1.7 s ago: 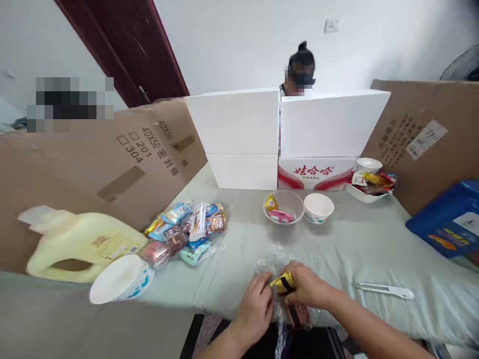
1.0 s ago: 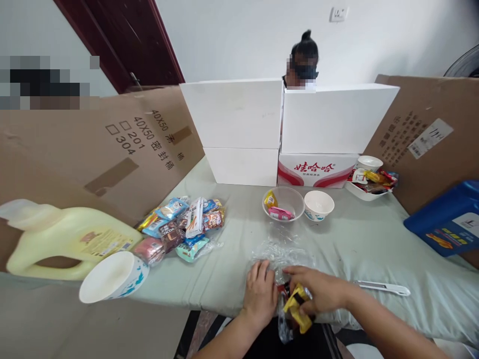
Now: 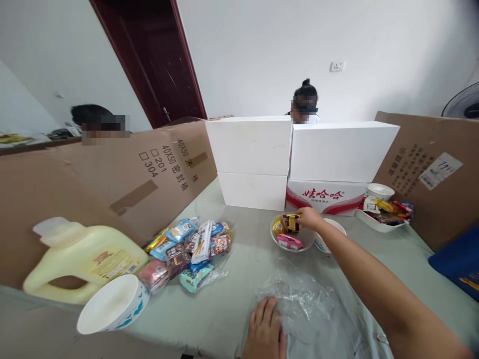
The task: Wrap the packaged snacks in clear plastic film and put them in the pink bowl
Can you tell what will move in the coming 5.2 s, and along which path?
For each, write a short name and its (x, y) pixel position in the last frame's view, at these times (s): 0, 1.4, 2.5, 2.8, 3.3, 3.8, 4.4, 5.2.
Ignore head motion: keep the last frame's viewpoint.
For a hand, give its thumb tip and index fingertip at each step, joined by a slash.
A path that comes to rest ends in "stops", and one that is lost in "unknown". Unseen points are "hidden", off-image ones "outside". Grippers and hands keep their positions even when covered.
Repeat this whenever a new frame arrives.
yellow and brown snack packets: (290, 223) (298, 230) stops
clear plastic film: (301, 311) (289, 300) (290, 323) (287, 320) (292, 324) (288, 311) (294, 316) (289, 318)
left hand: (278, 331)/(281, 319) (253, 297)/(254, 281) (257, 313)/(254, 301) (248, 305)/(255, 290) (251, 309)/(257, 309) (252, 293)/(255, 277) (293, 346)/(295, 302) outside/(257, 347)
right hand: (293, 216)/(295, 213) (320, 318)/(320, 287) (321, 315)/(321, 306) (322, 307)/(319, 296) (325, 300)/(321, 303) (325, 290)/(321, 289) (329, 289)/(326, 283) outside/(317, 346)

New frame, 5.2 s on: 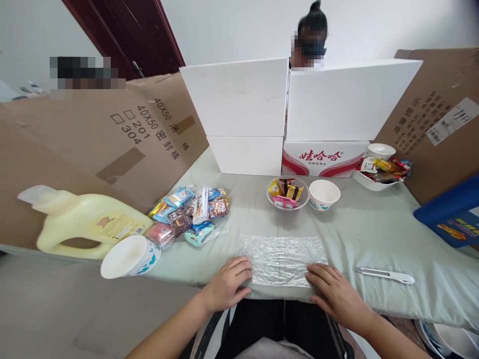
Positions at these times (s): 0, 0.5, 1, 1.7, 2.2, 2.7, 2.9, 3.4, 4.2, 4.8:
clear plastic film: (282, 260) (284, 254) (281, 248) (282, 246) (297, 276) (296, 261) (292, 250) (296, 255) (294, 258) (288, 242)
left hand: (248, 288)/(255, 280) (243, 249)/(248, 250) (248, 241)/(249, 243) (278, 265)/(273, 239) (293, 270)/(290, 253) (281, 265)/(286, 246) (279, 263)/(278, 241) (291, 246)/(292, 248) (294, 256)/(299, 243) (279, 245)/(289, 226)
right hand: (313, 295)/(305, 278) (322, 259)/(318, 259) (313, 242)/(312, 245) (286, 269)/(288, 239) (337, 310)/(324, 304) (306, 256)/(301, 256) (294, 234)/(290, 229) (296, 235)/(293, 228) (304, 281)/(297, 277) (293, 235)/(293, 237)

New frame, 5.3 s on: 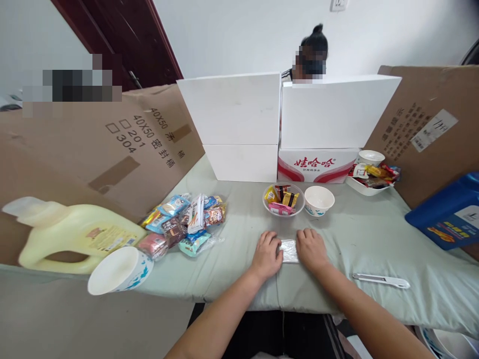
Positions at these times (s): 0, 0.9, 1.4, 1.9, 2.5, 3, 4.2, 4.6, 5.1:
clear plastic film: (289, 250) (314, 200) hidden hidden hidden hidden hidden hidden hidden
white snack packet: (196, 214) (196, 214) (196, 214) (216, 216) (247, 219) (281, 257) (280, 258) (279, 259) (277, 266)
clear plastic film: hidden hidden hidden hidden (252, 212) (295, 254) (291, 259) (274, 260) (274, 268)
white utility knife: (382, 280) (382, 280) hidden hidden (388, 285) (340, 272) (345, 256) (395, 287) (395, 287)
left hand: (279, 250)/(282, 246) (276, 249)/(281, 245) (261, 242)/(265, 235) unknown
right hand: (299, 238)/(298, 238) (310, 194)/(313, 190) (316, 200)/(316, 198) (350, 267)/(346, 258) (355, 276)/(349, 270) (335, 267)/(328, 257) (341, 262)/(340, 261) (314, 268)/(303, 264) (306, 294)/(300, 277)

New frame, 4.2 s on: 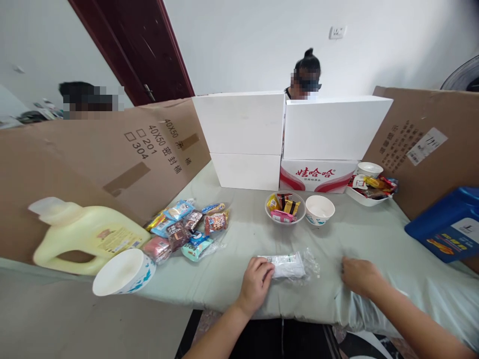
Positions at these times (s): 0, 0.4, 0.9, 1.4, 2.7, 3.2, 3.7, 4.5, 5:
white snack packet: (281, 265) (280, 266) (279, 273) (279, 270) (299, 205) stops
clear plastic film: (292, 266) (276, 266) (276, 275) (275, 276) (286, 286) (284, 283) (266, 271) (284, 286) (285, 277)
white utility knife: (346, 264) (392, 292) stops
left hand: (272, 269)/(275, 267) (237, 251)/(237, 249) (268, 306)/(266, 295) (281, 279)/(276, 262) (271, 293)/(277, 288) (270, 289)/(277, 268) (265, 276)/(272, 255) (272, 264)/(276, 256) (261, 291)/(263, 268)
right hand: (342, 271)/(341, 270) (315, 276)/(305, 271) (307, 302)/(301, 286) (286, 269)/(281, 253) (308, 202)/(295, 207) (305, 213)/(295, 200) (301, 302)/(309, 303) (292, 259)/(290, 256) (306, 314)/(296, 271)

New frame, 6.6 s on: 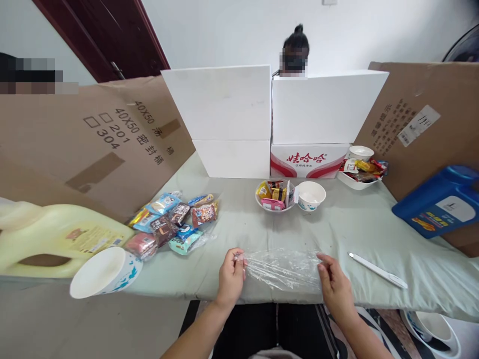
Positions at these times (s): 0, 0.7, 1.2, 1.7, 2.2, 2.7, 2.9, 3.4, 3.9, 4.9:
clear plastic film: (281, 270) (280, 273) (279, 272) (279, 271) (281, 270) (281, 271) (280, 265) (277, 261) (284, 261) (288, 277)
left hand: (243, 255)/(243, 254) (246, 264)/(247, 253) (245, 260)/(244, 251) (241, 253)/(241, 249) (267, 286)/(262, 249) (240, 292)/(250, 293) (239, 268)/(246, 269) (242, 252)/(244, 246) (270, 275)/(266, 248) (277, 278)/(285, 275)
right hand: (318, 267)/(316, 259) (310, 260)/(312, 249) (310, 252)/(313, 242) (312, 247)/(311, 239) (298, 268)/(302, 241) (323, 300)/(313, 295) (322, 276)/(315, 273) (309, 251)/(311, 242) (295, 278)/(299, 247) (315, 299)/(305, 302)

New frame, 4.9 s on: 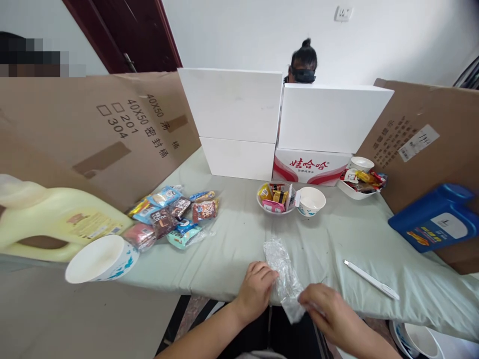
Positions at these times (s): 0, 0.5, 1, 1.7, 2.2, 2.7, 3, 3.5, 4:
clear plastic film: (284, 279) (276, 262) (279, 261) (281, 262) (281, 270) (280, 268) (277, 273) (276, 258) (276, 249)
left hand: (273, 280)/(281, 277) (264, 273)/(270, 262) (273, 259)/(277, 255) (275, 260)/(282, 249) (278, 267)/(282, 260) (276, 277)/(279, 271) (274, 289)/(280, 271) (262, 270)/(276, 243) (263, 267)/(279, 254)
right hand: (309, 302)/(300, 304) (280, 249)/(277, 243) (276, 247)/(275, 240) (279, 304)/(276, 272) (291, 301)/(282, 283) (289, 289)/(282, 290) (282, 297)/(278, 293) (286, 266)/(278, 263) (284, 250)/(280, 248)

